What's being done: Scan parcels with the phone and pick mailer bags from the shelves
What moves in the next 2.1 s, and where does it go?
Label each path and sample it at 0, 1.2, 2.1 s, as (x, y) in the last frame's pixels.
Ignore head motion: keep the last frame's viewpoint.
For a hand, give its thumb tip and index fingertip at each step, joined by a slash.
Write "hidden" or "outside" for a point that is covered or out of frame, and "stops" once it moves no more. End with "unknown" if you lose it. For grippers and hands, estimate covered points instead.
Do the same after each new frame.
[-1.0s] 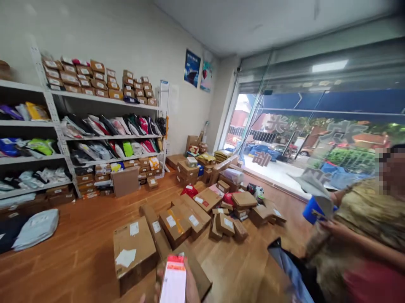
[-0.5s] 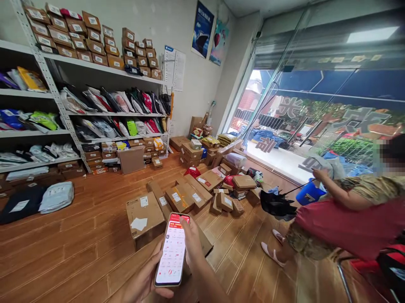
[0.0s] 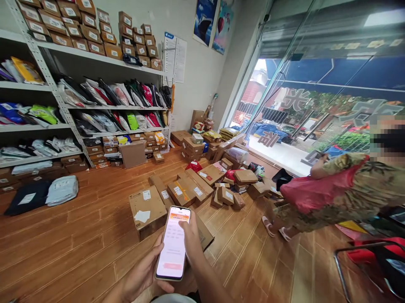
smartphone with lit screen: (173, 243) (168, 234) (167, 236)
left hand: (166, 241)/(167, 226) (158, 237)/(158, 219) (155, 236)/(158, 219)
right hand: (180, 220)/(180, 215) (171, 243)/(167, 227) (171, 246)/(167, 231)

